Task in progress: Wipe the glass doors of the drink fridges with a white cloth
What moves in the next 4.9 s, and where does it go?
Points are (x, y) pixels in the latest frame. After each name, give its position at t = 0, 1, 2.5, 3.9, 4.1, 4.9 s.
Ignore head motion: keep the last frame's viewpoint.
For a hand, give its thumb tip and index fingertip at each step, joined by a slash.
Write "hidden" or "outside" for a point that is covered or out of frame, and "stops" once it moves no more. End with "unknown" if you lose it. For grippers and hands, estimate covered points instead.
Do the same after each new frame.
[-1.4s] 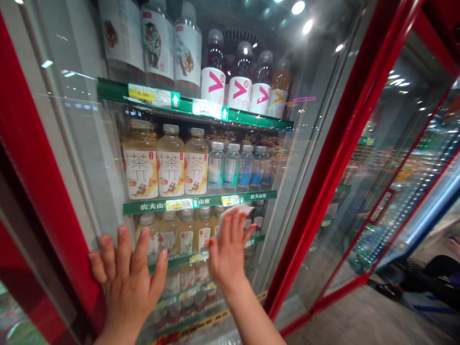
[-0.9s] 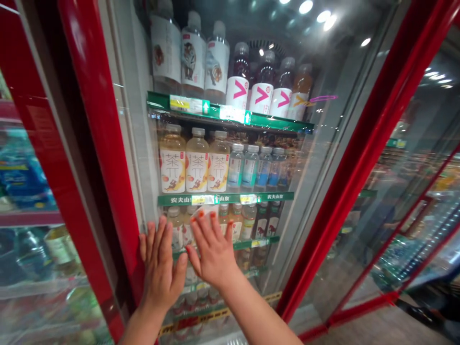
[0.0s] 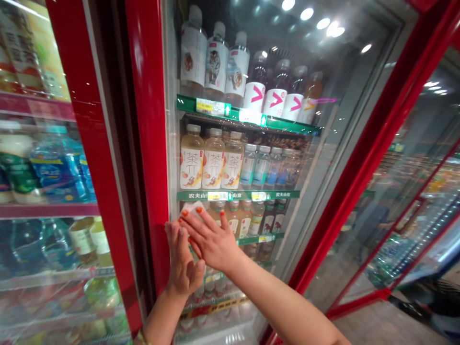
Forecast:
white cloth: (192, 211) (214, 216) (291, 215) (312, 225) (294, 214) (315, 211)
left hand: (199, 259)/(181, 233) (205, 237)/(201, 217) (213, 231)/(209, 213) (265, 216)/(279, 197) (268, 216)/(278, 197) (253, 227)/(250, 205)
right hand: (197, 238)/(184, 220) (211, 239)/(205, 219) (267, 231)/(284, 213) (284, 234)/(305, 222) (272, 232)/(289, 216) (282, 227)/(302, 213)

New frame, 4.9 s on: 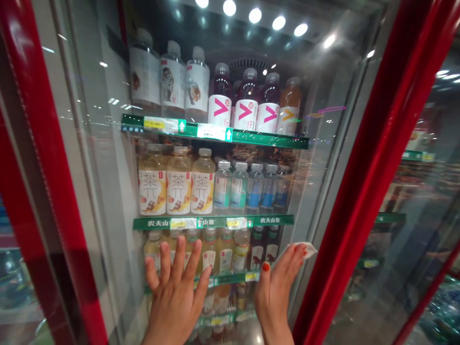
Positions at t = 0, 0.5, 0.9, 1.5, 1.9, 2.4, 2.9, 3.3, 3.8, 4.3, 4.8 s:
white cloth: (302, 250) (297, 243) (303, 250) (240, 233) (305, 230) (289, 193) (246, 224) (251, 258) (220, 221) (272, 249) (272, 252)
left hand: (212, 272)/(198, 244) (211, 271)/(198, 245) (211, 270)/(199, 244) (162, 310)/(154, 282) (167, 308)/(158, 283) (172, 268)/(156, 246) (152, 297)/(144, 268) (135, 322)/(120, 293) (139, 313)/(122, 286) (177, 289)/(167, 268) (211, 287)/(216, 270)
right hand: (258, 270)/(284, 253) (254, 267)/(279, 248) (260, 269)/(285, 251) (213, 268)/(227, 244) (258, 251)/(282, 231) (248, 231)/(266, 205) (210, 260)/(224, 236) (206, 277)/(220, 256) (182, 261)/(190, 233) (234, 271)/(250, 252) (246, 276)/(259, 258)

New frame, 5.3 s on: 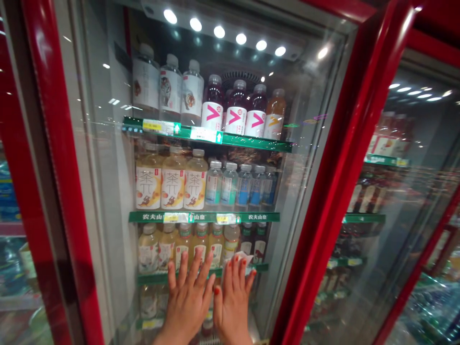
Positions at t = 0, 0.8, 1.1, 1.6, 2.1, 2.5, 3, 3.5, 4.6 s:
white cloth: (241, 261) (264, 264) (282, 288) (284, 281) (274, 286) (265, 290) (262, 270) (264, 268) (289, 226)
left hand: (207, 273)/(212, 255) (209, 275)/(212, 255) (216, 276)/(212, 256) (210, 275)/(212, 256) (205, 278)/(212, 257) (185, 295)/(194, 271) (167, 289)/(166, 264) (172, 286)/(165, 265) (176, 265)/(162, 246)
right hand: (226, 285)/(235, 264) (236, 286)/(255, 269) (249, 296)/(270, 284) (251, 295)/(273, 281) unknown

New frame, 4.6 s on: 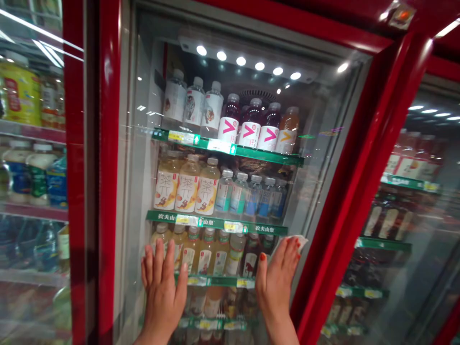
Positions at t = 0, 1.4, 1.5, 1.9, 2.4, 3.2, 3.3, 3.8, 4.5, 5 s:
white cloth: (296, 242) (224, 228) (201, 219) (237, 223) (262, 233) (268, 278) (286, 256) (297, 246) (240, 243) (240, 255)
left hand: (183, 266)/(174, 246) (151, 263)/(138, 242) (148, 266)/(134, 244) (149, 269)/(137, 245) (160, 262)/(151, 240) (203, 268)/(198, 249) (204, 269)/(200, 250) (214, 280)/(215, 259) (216, 294)/(220, 270) (234, 289)/(233, 262)
right hand: (256, 259)/(277, 242) (190, 253)/(199, 231) (174, 248)/(180, 224) (202, 247)/(212, 227) (223, 254)/(236, 234) (244, 287)/(245, 267) (256, 272)/(269, 256) (267, 265)/(279, 248) (238, 268)/(234, 249) (244, 282)/(235, 266)

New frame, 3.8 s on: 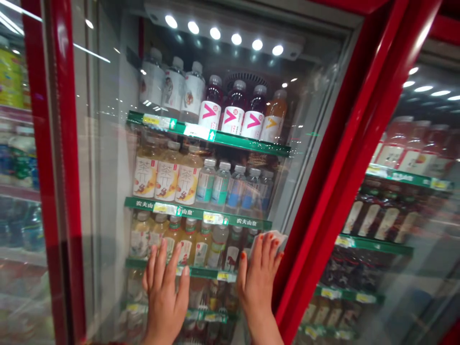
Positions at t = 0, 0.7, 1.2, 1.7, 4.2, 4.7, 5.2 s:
white cloth: (274, 241) (215, 234) (215, 247) (207, 261) hidden (108, 289) outside
left hand: (183, 270)/(180, 248) (180, 284)/(182, 259) (198, 279)/(197, 252) (187, 303)/(180, 272) unknown
right hand: (241, 258)/(253, 241) (211, 260)/(206, 240) (217, 275)/(207, 257) (218, 291)/(203, 270) unknown

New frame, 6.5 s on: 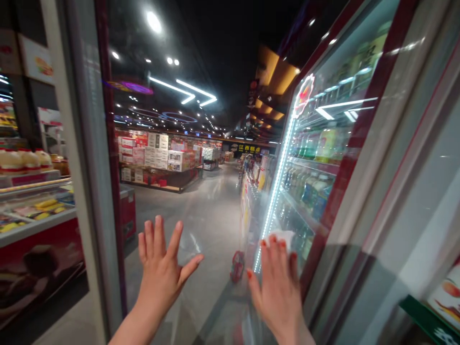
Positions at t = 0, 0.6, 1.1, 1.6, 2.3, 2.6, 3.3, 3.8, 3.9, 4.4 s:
white cloth: (281, 240) (320, 221) (285, 202) (212, 194) (177, 226) (166, 199) (163, 224) (165, 226) (194, 240) (241, 258)
red-framed glass fridge door: (219, 196) (210, 189) (211, 194) (214, 198) (206, 198) (207, 198) (207, 200) (208, 197) (208, 198) (218, 202)
left hand: (196, 247)/(179, 223) (199, 238)/(183, 208) (185, 250)/(167, 221) (165, 248)/(147, 219) (138, 265)/(127, 220) (136, 266)/(125, 221) (130, 264)/(120, 222) (131, 263)/(121, 221) (139, 257)/(130, 219) (169, 238)/(154, 213)
right hand: (254, 257)/(266, 234) (262, 236)/(290, 217) (236, 230)/(258, 208) (189, 229)/(196, 201) (160, 248)/(157, 224) (147, 227)/(144, 201) (150, 251)/(150, 224) (154, 253)/(150, 229) (184, 256)/(179, 235) (216, 266)/(235, 248)

